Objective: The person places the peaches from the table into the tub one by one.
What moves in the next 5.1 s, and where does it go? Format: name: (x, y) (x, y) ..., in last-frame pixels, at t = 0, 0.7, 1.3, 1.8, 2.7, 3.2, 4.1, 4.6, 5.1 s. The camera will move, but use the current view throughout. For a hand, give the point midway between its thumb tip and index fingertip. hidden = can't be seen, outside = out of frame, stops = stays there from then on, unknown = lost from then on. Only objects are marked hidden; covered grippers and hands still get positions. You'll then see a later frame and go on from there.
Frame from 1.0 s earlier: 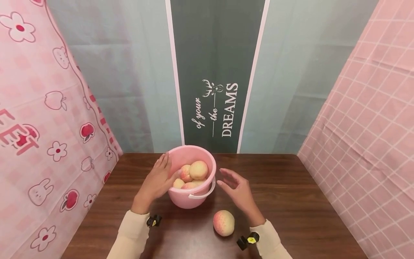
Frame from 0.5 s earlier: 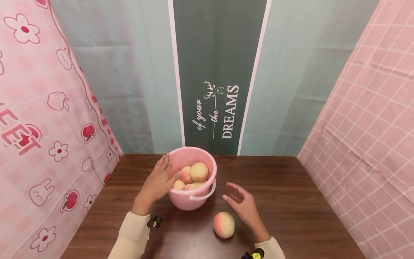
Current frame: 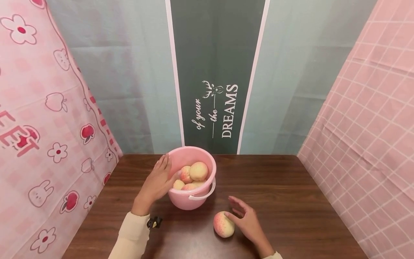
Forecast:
yellow and pink peach: (224, 224) (224, 223) (224, 222) (224, 219) (228, 187) (222, 176) (202, 166) (193, 165) (189, 165)
right hand: (231, 207) (229, 219) (228, 222) (229, 219) (233, 187) (226, 176) (205, 165) (196, 164) (193, 163)

